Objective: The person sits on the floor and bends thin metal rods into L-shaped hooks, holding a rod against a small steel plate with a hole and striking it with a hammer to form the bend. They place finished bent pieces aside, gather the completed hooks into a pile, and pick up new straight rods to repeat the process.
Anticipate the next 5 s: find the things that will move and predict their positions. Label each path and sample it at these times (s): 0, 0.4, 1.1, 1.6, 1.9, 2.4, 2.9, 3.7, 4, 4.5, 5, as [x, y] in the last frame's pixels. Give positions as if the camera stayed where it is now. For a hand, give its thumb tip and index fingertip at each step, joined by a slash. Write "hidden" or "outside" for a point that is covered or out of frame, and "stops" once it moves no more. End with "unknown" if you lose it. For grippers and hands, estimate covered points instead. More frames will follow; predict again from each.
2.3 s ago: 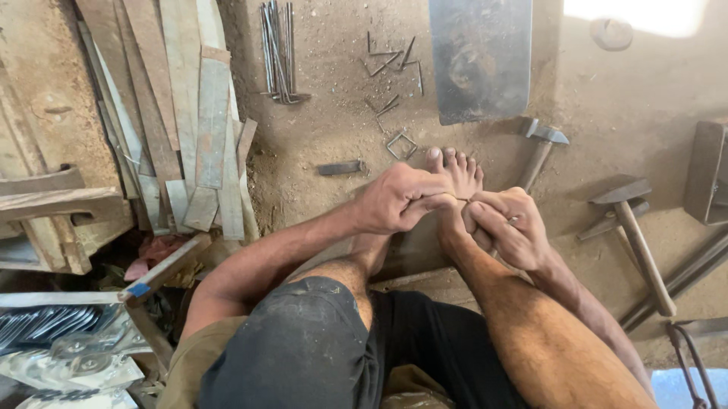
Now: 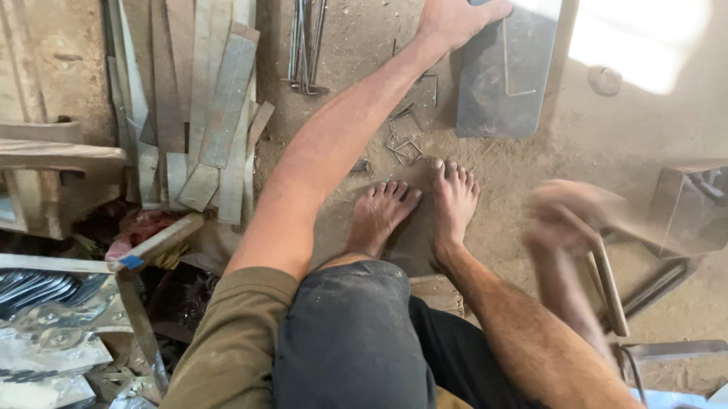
small steel hammer with wooden handle: [631, 231] [559, 212] [514, 209] stops
thin L-shaped metal rod: [507, 70] [507, 70] [510, 134] [453, 174] hidden hidden hidden hidden hidden hidden hidden
bunch of short bent metal hooks: [406, 127] [406, 127] [406, 127] [406, 127] [406, 127] [406, 127] [406, 127] [392, 149] [389, 157] [349, 166] [349, 164]
left hand: [520, 6]/outside [497, 4]/outside [505, 136]/[501, 136] [439, 176]/[433, 188] [426, 189]/[424, 194] [383, 148]/[371, 129] [355, 177]/[352, 163] [381, 154]/[384, 139] [377, 133]/[392, 131] [358, 137]/[383, 138] [358, 138]/[383, 135]
right hand: [440, 184]/[439, 164] [445, 184]/[446, 164] [529, 131]/[525, 117] [458, 184]/[454, 177] [446, 210]/[434, 217] [417, 171]/[433, 119] [400, 152]/[402, 98] [426, 151]/[421, 138] [417, 148]/[415, 137] [413, 167]/[411, 132] [419, 163]/[415, 149]

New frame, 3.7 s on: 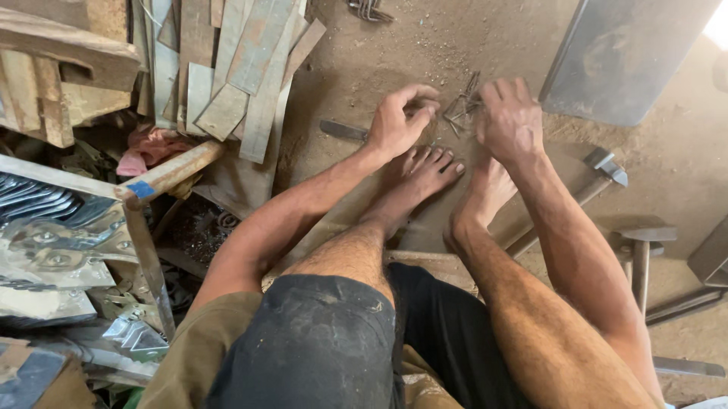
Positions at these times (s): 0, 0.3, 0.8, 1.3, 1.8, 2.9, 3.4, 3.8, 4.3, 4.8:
bunch of short bent metal hooks: [464, 105] [461, 115] [407, 117] [408, 114] [415, 115] [415, 117] [376, 140] [338, 150] [383, 137] [518, 70]
bundle of long metal rods: [369, 8] [369, 8] [369, 8] [369, 8] [369, 8] [369, 8] [369, 8] [476, 27] [682, 63] [631, 170]
left hand: [432, 107]/[440, 90] [436, 81]/[452, 82] [411, 81]/[439, 88] [411, 83]/[440, 85] [421, 86]/[453, 88] [419, 84]/[456, 86] [415, 102]/[444, 114] [393, 114]/[418, 124] [401, 107]/[422, 118] [426, 81]/[447, 96]
right hand: [483, 114]/[483, 97] [476, 108]/[478, 95] [463, 129]/[474, 88] [471, 126]/[471, 109] [477, 129]/[481, 112] [489, 121]/[501, 120] [439, 24]/[413, 0] unknown

